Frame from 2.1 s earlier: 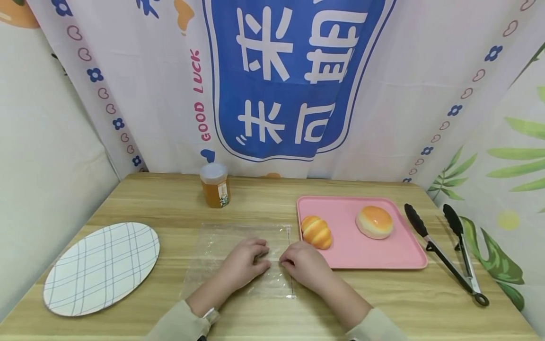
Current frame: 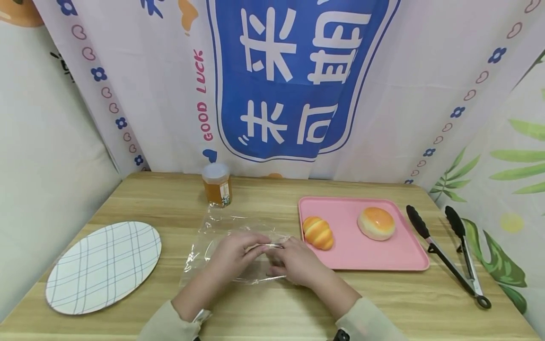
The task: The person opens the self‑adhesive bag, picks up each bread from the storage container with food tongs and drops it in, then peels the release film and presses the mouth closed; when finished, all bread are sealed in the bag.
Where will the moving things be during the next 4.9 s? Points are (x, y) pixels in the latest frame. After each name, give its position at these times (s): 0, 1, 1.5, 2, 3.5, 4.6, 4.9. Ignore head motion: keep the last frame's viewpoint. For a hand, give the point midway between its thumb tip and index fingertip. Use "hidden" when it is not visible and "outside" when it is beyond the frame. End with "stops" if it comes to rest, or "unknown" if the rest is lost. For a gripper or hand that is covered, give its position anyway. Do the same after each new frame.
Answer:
black-tipped metal food tongs: (454, 260) (454, 260) (449, 248) (452, 251) (421, 252) (379, 249) (358, 254)
round bun: (376, 224) (376, 224) (376, 224) (376, 224) (376, 222) (325, 227) (305, 243)
left hand: (262, 245) (251, 240) stops
right hand: (258, 261) (342, 230) (437, 235) (446, 247) (416, 256) (378, 254) (358, 260)

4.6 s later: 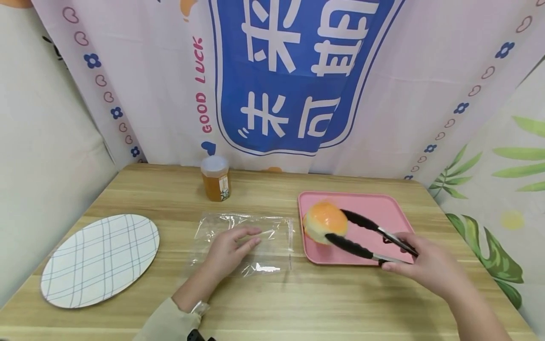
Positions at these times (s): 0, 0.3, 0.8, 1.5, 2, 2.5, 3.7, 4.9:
black-tipped metal food tongs: (380, 245) (359, 251) (335, 251) (308, 250) (306, 251) (306, 251) (287, 254) (282, 252)
round bun: (325, 223) (306, 239) (280, 247) (263, 248) (263, 249) (262, 249) hidden (224, 247)
left hand: (253, 237) (254, 237) (257, 238) (256, 235) (263, 235) (261, 240) (267, 244) (267, 244)
right hand: (378, 251) (358, 256) (331, 255) (307, 256) (306, 256) (304, 254) (288, 254) (282, 252)

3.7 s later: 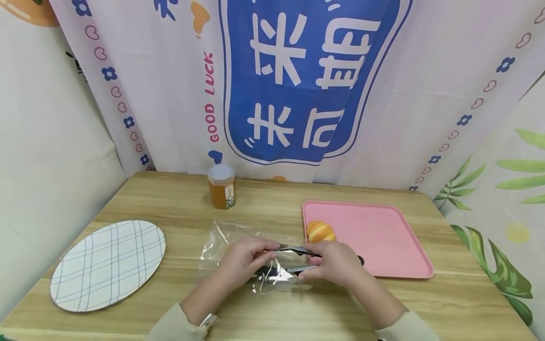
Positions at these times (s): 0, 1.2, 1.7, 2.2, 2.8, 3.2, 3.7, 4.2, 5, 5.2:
black-tipped metal food tongs: (291, 260) (286, 258) (284, 258) (282, 260) (285, 258) (309, 252) (355, 244) (372, 244) (374, 251) (363, 255)
striped croissant: (321, 234) (321, 234) (321, 234) (321, 234) (321, 234) (321, 234) (321, 234) (321, 237) (317, 242) (308, 250)
left hand: (271, 251) (271, 251) (273, 249) (273, 251) (269, 249) (264, 246) stops
right hand: (292, 261) (286, 260) (281, 260) (277, 262) (283, 259) (308, 253) (350, 246) (367, 248) (367, 255) (360, 256)

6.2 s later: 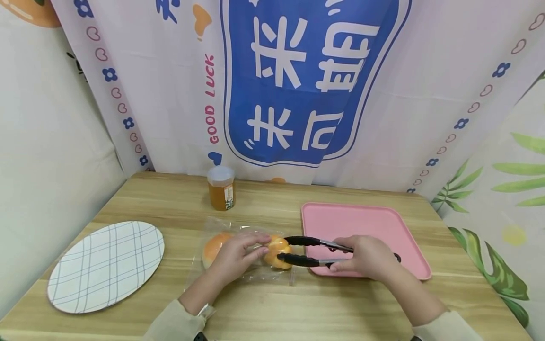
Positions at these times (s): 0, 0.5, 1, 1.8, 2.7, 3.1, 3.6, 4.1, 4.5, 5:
black-tipped metal food tongs: (327, 253) (315, 262) (312, 263) (356, 259) (448, 257) (453, 254) (451, 255) (457, 265) stops
striped croissant: (278, 253) (268, 252) (266, 253) (268, 257) (268, 257) (268, 257) (268, 257) (268, 254) (267, 250) (266, 249)
right hand: (323, 255) (309, 265) (307, 265) (350, 257) (439, 252) (447, 254) (446, 253) (378, 240) (297, 260) (274, 261)

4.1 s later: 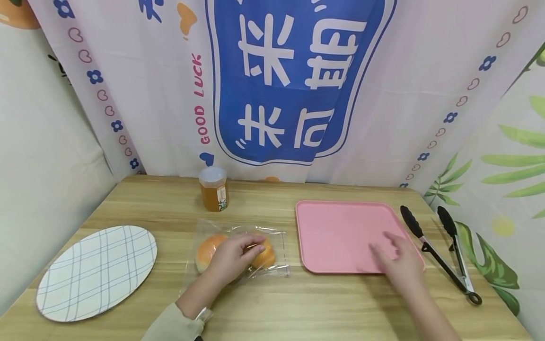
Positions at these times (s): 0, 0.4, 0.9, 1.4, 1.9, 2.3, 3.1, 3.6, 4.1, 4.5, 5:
clear self-adhesive plastic bag: (238, 253) (236, 254) (234, 256) (229, 264) (233, 264) (233, 265) (236, 259) (266, 239) (270, 228) stops
round bun: (212, 253) (212, 253) (210, 261) (208, 268) (221, 271) (221, 272) (222, 275) (261, 262) (268, 251) (268, 250) (271, 256)
striped croissant: (261, 254) (260, 250) (260, 249) (258, 250) (250, 248) (251, 248) (249, 238) (271, 225) (274, 225) (274, 224) (278, 231)
left hand: (258, 244) (257, 239) (256, 236) (255, 236) (240, 221) (241, 223) (227, 209) (234, 209) (231, 206) (223, 208) (231, 208)
right hand: (371, 236) (291, 259) (268, 261) (266, 261) (267, 262) (267, 261) (275, 238) (293, 215) (299, 204) (308, 209) (309, 210)

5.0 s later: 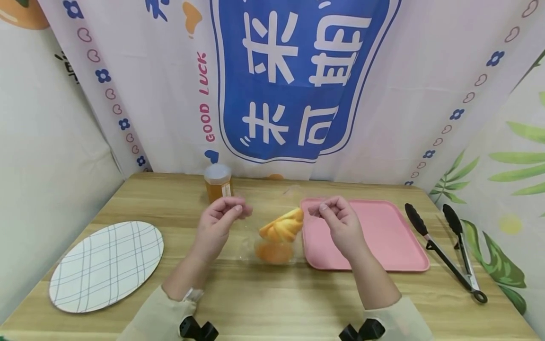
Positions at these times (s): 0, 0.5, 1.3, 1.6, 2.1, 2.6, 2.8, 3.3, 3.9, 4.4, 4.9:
clear self-adhesive plastic bag: (276, 228) (278, 229) (278, 231) (278, 232) (279, 236) (279, 239) (279, 239) (282, 240) (284, 237) stops
striped croissant: (282, 227) (285, 232) (289, 235) (289, 234) (285, 240) (286, 244) (286, 244) (288, 250) (291, 249) (288, 247) (284, 241)
thin release film strip: hidden hidden hidden hidden hidden hidden hidden hidden (271, 198) (283, 194) (307, 186)
left hand: (236, 204) (239, 204) (240, 208) (244, 206) (248, 204) (249, 207) (250, 207) (253, 208) (254, 206) (248, 205) (242, 201)
right hand: (313, 207) (311, 206) (314, 201) (318, 197) (255, 199) (244, 198) (246, 198) (251, 196) (266, 191) (287, 184) (316, 177)

